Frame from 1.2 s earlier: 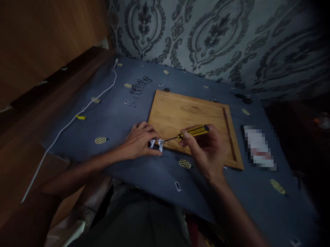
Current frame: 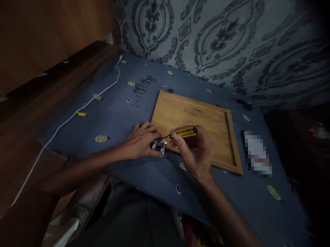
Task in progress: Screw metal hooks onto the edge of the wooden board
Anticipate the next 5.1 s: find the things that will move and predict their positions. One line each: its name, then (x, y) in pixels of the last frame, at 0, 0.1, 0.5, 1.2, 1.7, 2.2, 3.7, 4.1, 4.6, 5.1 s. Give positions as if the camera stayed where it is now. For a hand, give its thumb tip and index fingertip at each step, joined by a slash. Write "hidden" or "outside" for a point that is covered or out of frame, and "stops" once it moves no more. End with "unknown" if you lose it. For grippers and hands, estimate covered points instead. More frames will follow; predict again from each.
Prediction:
yellow and black screwdriver: (178, 134) (178, 132) (177, 133) (175, 131) (176, 131) (175, 132) (190, 136) stops
left hand: (163, 157)/(160, 141) (163, 157)/(160, 141) (163, 156)/(160, 141) (163, 155)/(162, 140) (163, 156)/(159, 142) (164, 157)/(161, 141) (156, 153)/(154, 139) (156, 153)/(154, 140) (161, 158)/(159, 137) (157, 158)/(156, 138)
right hand: (171, 133)/(177, 133) (169, 133)/(176, 130) (169, 136)/(171, 133) (161, 130)/(171, 131) (173, 130)/(172, 123) (164, 129)/(171, 130) (186, 128)/(191, 132) stops

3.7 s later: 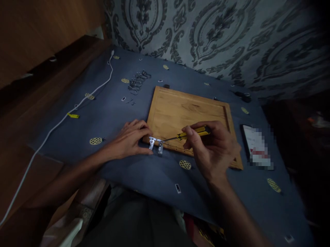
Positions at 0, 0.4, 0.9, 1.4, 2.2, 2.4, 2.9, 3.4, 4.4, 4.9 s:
yellow and black screwdriver: (188, 134) (188, 134) (188, 134) (187, 134) (187, 135) (187, 135) (186, 135) (177, 137) (177, 134) (173, 134)
left hand: (154, 153)/(152, 138) (153, 153)/(151, 139) (159, 158)/(156, 136) (155, 158)/(153, 138) (159, 159)/(156, 137) (160, 158)/(156, 138) (161, 157)/(158, 140) (162, 158)/(158, 140) (161, 158)/(158, 140) (162, 157)/(161, 138)
right hand: (183, 127)/(188, 130) (183, 127)/(188, 130) (182, 127)/(187, 130) (183, 128)/(188, 130) (182, 128)/(188, 132) (181, 128)/(186, 131) (179, 129)/(186, 131) (172, 133)/(176, 133) (173, 129)/(177, 130) (166, 131)/(170, 130)

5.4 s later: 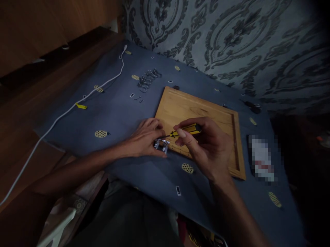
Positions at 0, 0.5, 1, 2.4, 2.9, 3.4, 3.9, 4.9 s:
yellow and black screwdriver: (181, 132) (181, 132) (180, 131) (205, 140) (204, 140) (203, 139) (214, 143) (204, 142)
left hand: (166, 158)/(168, 137) (166, 157)/(166, 139) (168, 159)/(167, 139) (165, 158)/(164, 141) stops
right hand: (175, 130)/(178, 127) (171, 133)/(177, 130) (170, 124)/(187, 134) (204, 132)/(210, 140) (200, 134)/(207, 138) (205, 134)/(210, 138) (218, 135)/(218, 140) (203, 136)/(207, 139)

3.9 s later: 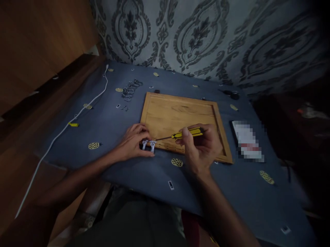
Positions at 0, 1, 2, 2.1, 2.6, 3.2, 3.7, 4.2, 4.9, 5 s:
yellow and black screwdriver: (182, 134) (176, 136) (163, 129) (162, 129) (162, 129) (163, 130) (164, 132) (162, 131) (164, 134) (166, 134)
right hand: (182, 128)/(186, 132) (174, 131)/(179, 133) (155, 127)/(164, 123) (161, 125)/(160, 115) (161, 125)/(165, 121) (159, 127)/(164, 121) (154, 130)/(163, 128) (153, 133)/(163, 131) (158, 132)/(162, 131) (160, 133)/(163, 131)

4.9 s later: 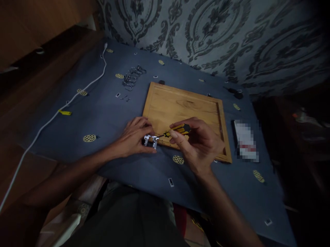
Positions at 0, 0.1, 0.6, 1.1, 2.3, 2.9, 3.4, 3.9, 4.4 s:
yellow and black screwdriver: (175, 132) (176, 132) (196, 126) (178, 129) (173, 128) (180, 127) (177, 128) stops
right hand: (167, 129)/(171, 128) (170, 130)/(172, 128) (198, 120)/(201, 119) (178, 124)/(179, 123) (159, 127)/(173, 132) (179, 123)/(180, 122) (173, 125)/(175, 125) (171, 130)/(168, 120) (167, 125)/(178, 128)

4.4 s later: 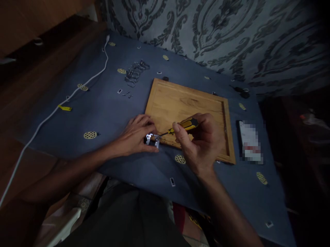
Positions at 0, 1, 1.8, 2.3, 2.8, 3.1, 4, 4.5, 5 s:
yellow and black screwdriver: (179, 128) (178, 130) (183, 130) (179, 130) (179, 131) (177, 130) (185, 131) (194, 129) (191, 133)
right hand: (171, 124)/(183, 127) (167, 129)/(176, 133) (181, 124)/(179, 129) (173, 129)/(174, 127) (172, 132)/(172, 130) (166, 127)/(172, 130) (182, 128)/(180, 129) (196, 123)/(190, 129) (187, 128)/(185, 132)

